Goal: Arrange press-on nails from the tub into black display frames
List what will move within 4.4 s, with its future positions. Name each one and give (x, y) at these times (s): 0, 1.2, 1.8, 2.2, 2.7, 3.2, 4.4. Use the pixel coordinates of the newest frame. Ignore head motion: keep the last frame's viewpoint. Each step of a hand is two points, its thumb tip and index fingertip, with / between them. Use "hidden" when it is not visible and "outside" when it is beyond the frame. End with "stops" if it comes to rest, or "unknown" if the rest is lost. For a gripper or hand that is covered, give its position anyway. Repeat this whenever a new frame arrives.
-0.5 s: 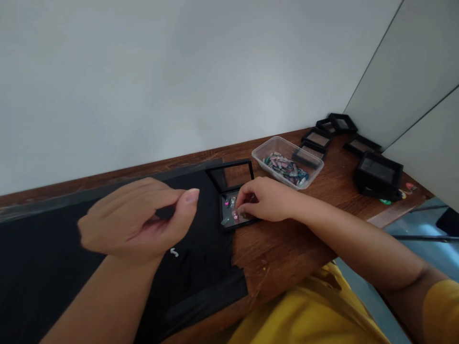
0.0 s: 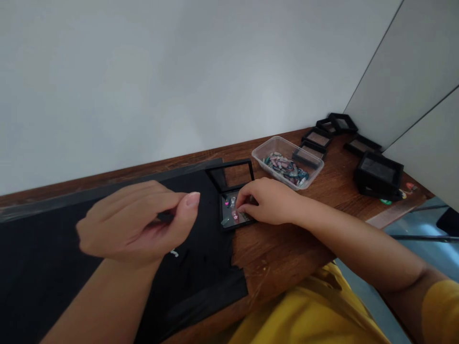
dark green press-on nail: hidden (242, 209) (244, 213) (241, 215) (240, 217) stops
left hand: (190, 191)/(183, 209) (228, 216)/(218, 215) (225, 216)/(226, 216) unknown
right hand: (243, 208)/(237, 211) (247, 209)/(240, 206) (249, 213)/(244, 211) (247, 215)/(243, 214) (245, 217)/(243, 213) (242, 215)/(243, 213) (287, 161)/(280, 158)

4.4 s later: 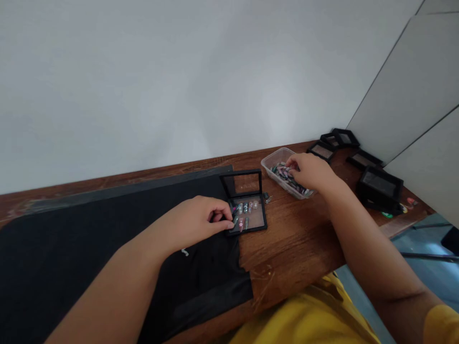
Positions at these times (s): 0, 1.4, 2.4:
right hand: (293, 171)/(286, 168) (261, 216)/(258, 222) (261, 226)/(257, 222)

